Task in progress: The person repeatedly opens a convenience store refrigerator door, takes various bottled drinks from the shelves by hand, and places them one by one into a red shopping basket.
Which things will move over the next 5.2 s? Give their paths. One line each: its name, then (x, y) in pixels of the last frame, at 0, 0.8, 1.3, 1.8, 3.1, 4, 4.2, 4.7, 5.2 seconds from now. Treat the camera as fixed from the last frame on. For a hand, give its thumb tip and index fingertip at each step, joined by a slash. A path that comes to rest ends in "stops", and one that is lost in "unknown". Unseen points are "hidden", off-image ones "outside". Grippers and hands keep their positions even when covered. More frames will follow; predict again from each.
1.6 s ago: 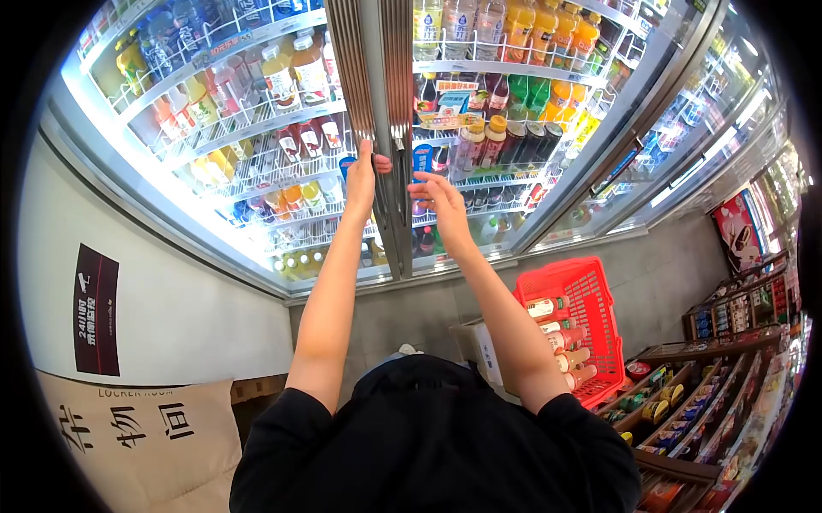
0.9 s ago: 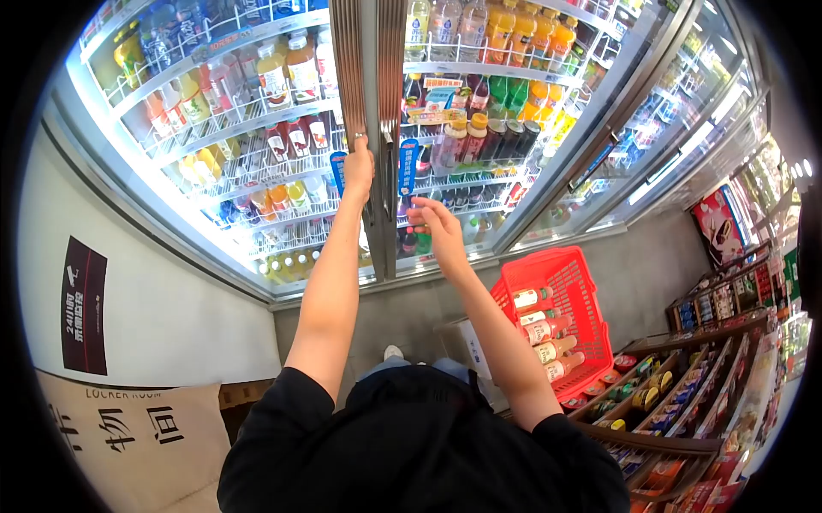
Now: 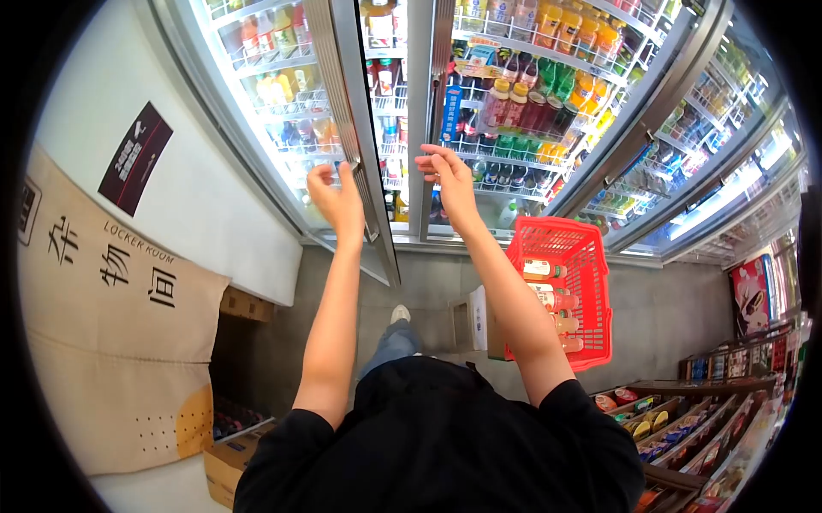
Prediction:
glass refrigerator door: (293, 115) (270, 106) (193, 177) (164, 180) stops
left hand: (337, 163)/(333, 175) (360, 120)/(355, 118) (266, 185)/(259, 184) (270, 120)/(262, 116) (260, 63)/(271, 64) (285, 20)/(301, 24) (288, 21)/(305, 25) (285, 23)/(297, 18) (292, 36)/(288, 23)
right hand: (436, 156)/(424, 149) (424, 133)/(410, 126) (371, 142)/(358, 136) (352, 115)/(341, 111) (318, 46)/(314, 46) (315, 20)/(321, 24) (315, 26)/(320, 27) (316, 28)/(315, 18) (313, 32)/(312, 21)

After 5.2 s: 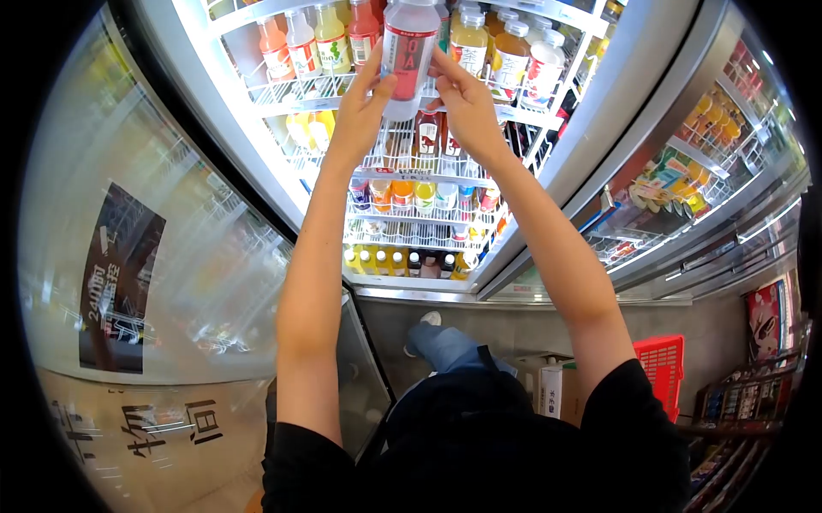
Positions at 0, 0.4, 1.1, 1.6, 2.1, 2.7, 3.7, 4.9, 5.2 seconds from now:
clear bottle with pink label: (408, 56) (479, 109) (649, 234) (679, 296) (692, 357) (666, 390) (642, 382) (637, 388) (637, 388)
left hand: (397, 80)/(379, 45) (466, 157)/(444, 109) (642, 285)/(633, 216) (672, 331)/(670, 288) (687, 382)/(690, 351) (666, 402)/(669, 387) (634, 383)/(635, 378) (672, 368)/(675, 362) (634, 325)/(636, 313)
right hand: (441, 79)/(433, 51) (495, 174)/(514, 107) (658, 289)/(678, 231) (682, 335)/(698, 299) (692, 383)/(704, 361) (665, 401)/(672, 393) (641, 388)/(641, 387) (693, 393)/(692, 382) (676, 356)/(670, 344)

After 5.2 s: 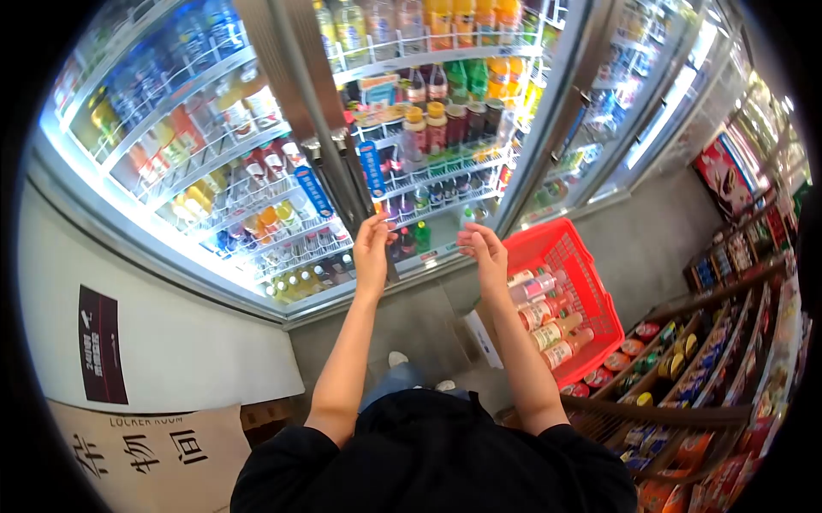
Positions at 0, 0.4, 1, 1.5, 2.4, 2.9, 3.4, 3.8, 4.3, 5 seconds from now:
glass refrigerator door: (205, 173) (205, 173) (210, 158) (207, 181) (205, 292) (167, 374) (160, 389) (157, 440) (135, 336) (135, 336)
left hand: (383, 225)/(388, 216) (303, 175)/(307, 171) (314, 148)/(321, 169) (312, 152)/(320, 173) (294, 314)/(313, 336) (298, 373)/(301, 363) (245, 383)/(259, 357) (218, 450)/(228, 436) (203, 370)/(212, 363) (186, 226)/(196, 223)
right hand: (476, 234)/(466, 226) (390, 172)/(378, 173) (353, 155)/(344, 159) (368, 193)/(354, 196) (361, 279)/(344, 276) (350, 344)/(330, 336) (324, 387)/(305, 368) (284, 415)/(267, 397) (279, 347)/(267, 338) (237, 167)/(230, 172)

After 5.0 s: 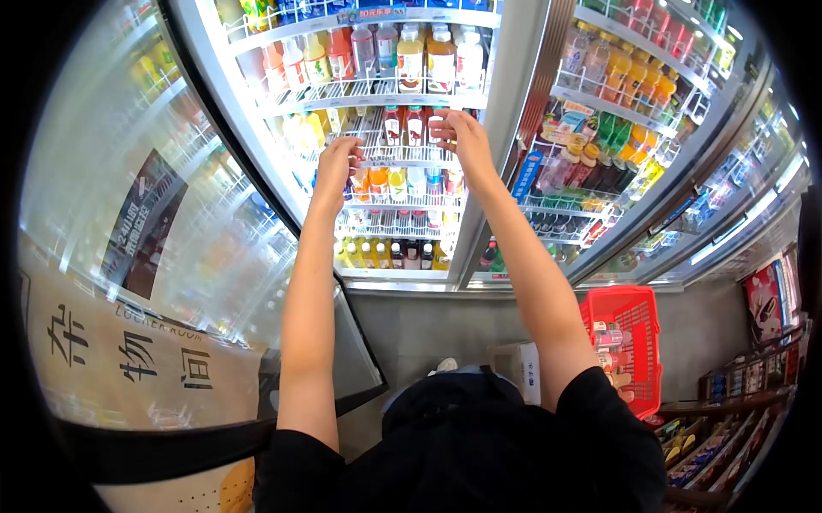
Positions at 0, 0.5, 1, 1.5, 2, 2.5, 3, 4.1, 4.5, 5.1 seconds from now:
pale yellow tea bottle with white label: (410, 60) (410, 60) (410, 60) (409, 67) (409, 66) (406, 75) (414, 103) (497, 197) (532, 250) (636, 313)
left hand: (352, 142)/(362, 145) (356, 102)/(364, 108) (373, 65)/(382, 64) (395, 54)/(399, 56) (403, 69)/(401, 55) (402, 81)/(393, 61) (410, 115)/(397, 101) (486, 204)/(482, 191) (523, 254)/(520, 245) (630, 314)/(630, 304)
right hand: (453, 114)/(436, 114) (453, 88)/(443, 88) (420, 65)/(421, 59) (418, 72)/(417, 67) (416, 70)/(409, 61) (423, 83)/(425, 64) (427, 122)/(435, 94) (498, 215)/(509, 198) (532, 267)/(541, 254) (632, 328)/(638, 318)

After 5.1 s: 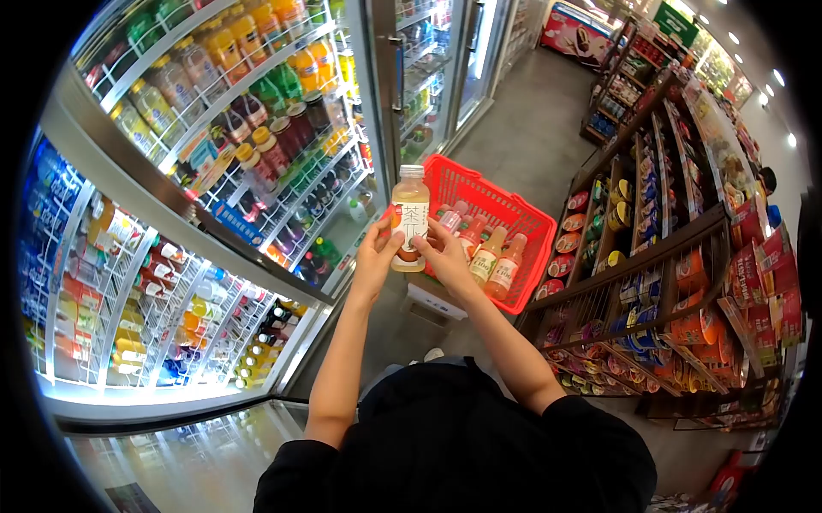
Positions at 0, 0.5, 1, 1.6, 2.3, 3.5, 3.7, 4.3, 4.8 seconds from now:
glass refrigerator door: (180, 462) (180, 462) (180, 462) (180, 462) (180, 462) (180, 462) (180, 462) (92, 307) (105, 324)
pale yellow tea bottle with white label: (410, 219) (444, 212) (430, 214) (425, 221) (421, 215) stops
left hand: (399, 234)/(395, 220) (436, 215)/(430, 203) (420, 209)/(422, 207) (422, 229)/(416, 216) (415, 223)/(418, 215) (268, 266)/(262, 258) (197, 279)/(193, 275) (174, 241)/(194, 258) (174, 244)/(192, 263)
right hand: (415, 240)/(419, 218) (446, 225)/(453, 215) (428, 217)/(435, 218) (424, 231)/(428, 229) (435, 231)/(436, 228) (363, 228)/(349, 226) (294, 226)/(282, 225) (219, 241)/(212, 242) (235, 258)/(226, 259)

